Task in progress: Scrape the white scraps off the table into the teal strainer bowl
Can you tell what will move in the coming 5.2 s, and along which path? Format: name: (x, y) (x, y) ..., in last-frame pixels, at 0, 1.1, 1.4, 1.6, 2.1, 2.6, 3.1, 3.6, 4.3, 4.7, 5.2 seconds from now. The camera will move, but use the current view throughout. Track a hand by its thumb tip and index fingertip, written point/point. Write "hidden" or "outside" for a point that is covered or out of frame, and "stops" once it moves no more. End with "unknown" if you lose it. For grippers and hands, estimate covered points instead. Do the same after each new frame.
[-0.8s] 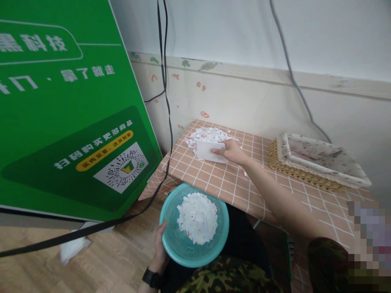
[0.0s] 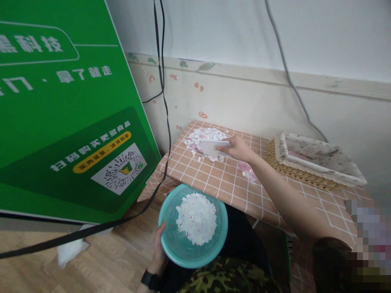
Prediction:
flat white scraper: (214, 148) (219, 173) (201, 182) (206, 177) (244, 169) (204, 156) (208, 159) (205, 153) (202, 153) (202, 153) (209, 154)
left hand: (166, 223)/(172, 220) (165, 223)/(171, 220) (166, 222)/(171, 219) (165, 223)/(169, 220) (168, 224)/(173, 222) (165, 217)/(170, 215) stops
right hand: (219, 149)/(220, 152) (226, 177)/(216, 171) (214, 197)/(200, 184) (212, 191)/(203, 177) (246, 173)/(242, 173) (209, 159)/(208, 165) (212, 160)/(211, 164) (209, 154)/(210, 160) (207, 153)/(209, 157) (206, 153)/(207, 158) (214, 154)/(217, 159)

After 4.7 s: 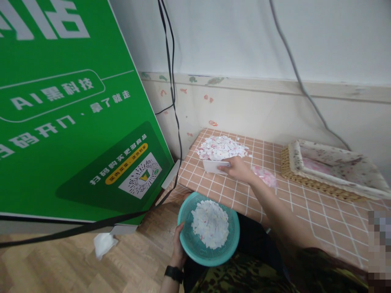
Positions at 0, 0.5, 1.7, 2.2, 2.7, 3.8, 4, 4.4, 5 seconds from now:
flat white scraper: (216, 167) (223, 168) (219, 171) (214, 183) (214, 187) (264, 179) (266, 182) (253, 178) (246, 192)
left hand: (183, 224)/(189, 222) (184, 224)/(189, 221) (183, 224)/(189, 220) (183, 223)/(189, 220) (183, 223)/(188, 220) (190, 222)/(192, 220) stops
right hand: (220, 167)/(221, 171) (227, 168)/(230, 172) (224, 173)/(224, 178) (220, 187)/(211, 182) (222, 201)/(212, 188) (269, 183)/(265, 182) (270, 186)/(267, 186) (258, 182)/(253, 181) (251, 202)/(244, 190)

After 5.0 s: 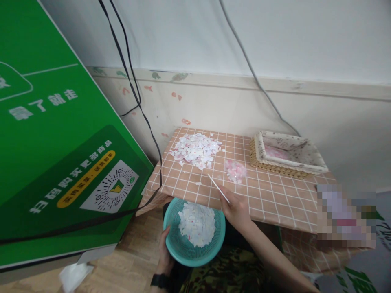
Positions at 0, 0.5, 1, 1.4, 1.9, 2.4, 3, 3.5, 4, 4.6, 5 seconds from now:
flat white scraper: (218, 188) (246, 175) (246, 178) (240, 179) (240, 180) (237, 177) (233, 175) (227, 183) (232, 182) (224, 175) (210, 186)
right hand: (223, 197)/(216, 186) (249, 178)/(248, 179) (249, 184)/(248, 184) (243, 182)/(242, 181) (244, 180)/(242, 181) (241, 178)/(239, 180) (236, 174)/(236, 174) (231, 185)/(230, 183) (234, 188)/(234, 185) (228, 181)/(225, 176) (215, 189)/(207, 184)

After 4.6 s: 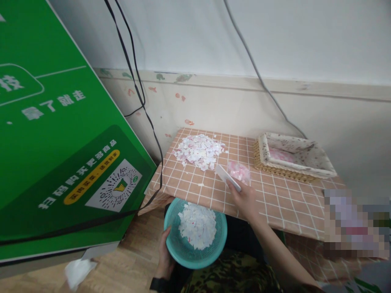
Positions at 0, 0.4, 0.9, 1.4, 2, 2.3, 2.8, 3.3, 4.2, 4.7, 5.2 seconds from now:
flat white scraper: (227, 177) (212, 187) (221, 171) (215, 166) (219, 169) (217, 167) (217, 171) (215, 176) (218, 175) (222, 175) (219, 178)
small clump of white scraps: hidden hidden hidden (201, 167) (202, 170) (202, 170) (201, 175) (199, 178) stops
right hand: (231, 184)/(228, 178) (218, 191)/(210, 186) (223, 175)/(222, 177) (220, 168)/(218, 167) (222, 170)/(221, 170) (221, 168)/(219, 167) (221, 171)/(220, 172) (219, 178)/(217, 179) (221, 178)/(219, 179) (226, 178)/(224, 178) (224, 182)/(218, 178)

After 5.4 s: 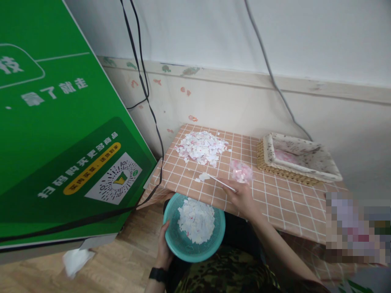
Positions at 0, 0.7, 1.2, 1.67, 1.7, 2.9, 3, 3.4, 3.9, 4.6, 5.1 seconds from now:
teal strainer bowl: (194, 227) (194, 227) (195, 226) (192, 229) (192, 229) (189, 225) (189, 225) (188, 224) (183, 224) stops
flat white scraper: (222, 183) (220, 179) (221, 185) (221, 188) (220, 189) (205, 196) (205, 196) (208, 189) (196, 178) (196, 164) (190, 196)
small clump of white scraps: (203, 177) (202, 178) (202, 180) (199, 183) (199, 183) (193, 199) hidden hidden hidden hidden hidden
left hand: (170, 222)/(174, 218) (171, 221)/(175, 218) (170, 220)/(175, 215) (166, 219)/(171, 217) (166, 219)/(171, 217) (162, 215)/(169, 212) (162, 215)/(168, 212) (161, 216)/(167, 212) (157, 216)/(163, 212) stops
right hand: (224, 186)/(217, 180) (225, 182)/(220, 180) (224, 189)/(217, 184) (226, 191)/(219, 188) (225, 192)/(219, 189) (210, 198)/(204, 196) (212, 195)/(207, 195) (212, 194)/(205, 189) (202, 182)/(195, 177) (200, 165)/(197, 164) (199, 199)/(188, 196)

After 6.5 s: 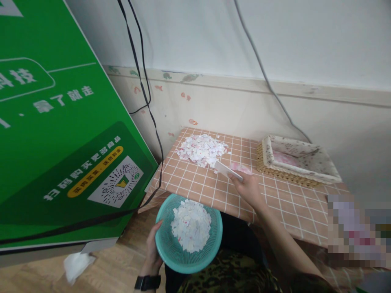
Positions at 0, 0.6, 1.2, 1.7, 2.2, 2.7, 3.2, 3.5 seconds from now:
teal strainer bowl: (189, 233) (189, 234) (189, 234) (189, 233) (189, 234) (192, 242) (197, 236) (197, 235)
flat white scraper: (229, 172) (225, 171) (218, 173) (209, 179) (216, 182) (229, 188) (231, 172) (234, 168)
left hand: (164, 222)/(168, 219) (164, 223)/(169, 220) (164, 223)/(169, 220) (164, 223)/(168, 220) (164, 223)/(168, 220) (166, 226)/(170, 224) (173, 223)/(176, 220) (173, 224)/(176, 221)
right hand: (231, 175)/(229, 172) (228, 175)/(226, 173) (222, 175)/(220, 175) (217, 186)/(209, 177) (218, 189)/(212, 183) (232, 192)/(229, 190) (234, 176)/(231, 175) (236, 172)/(234, 168)

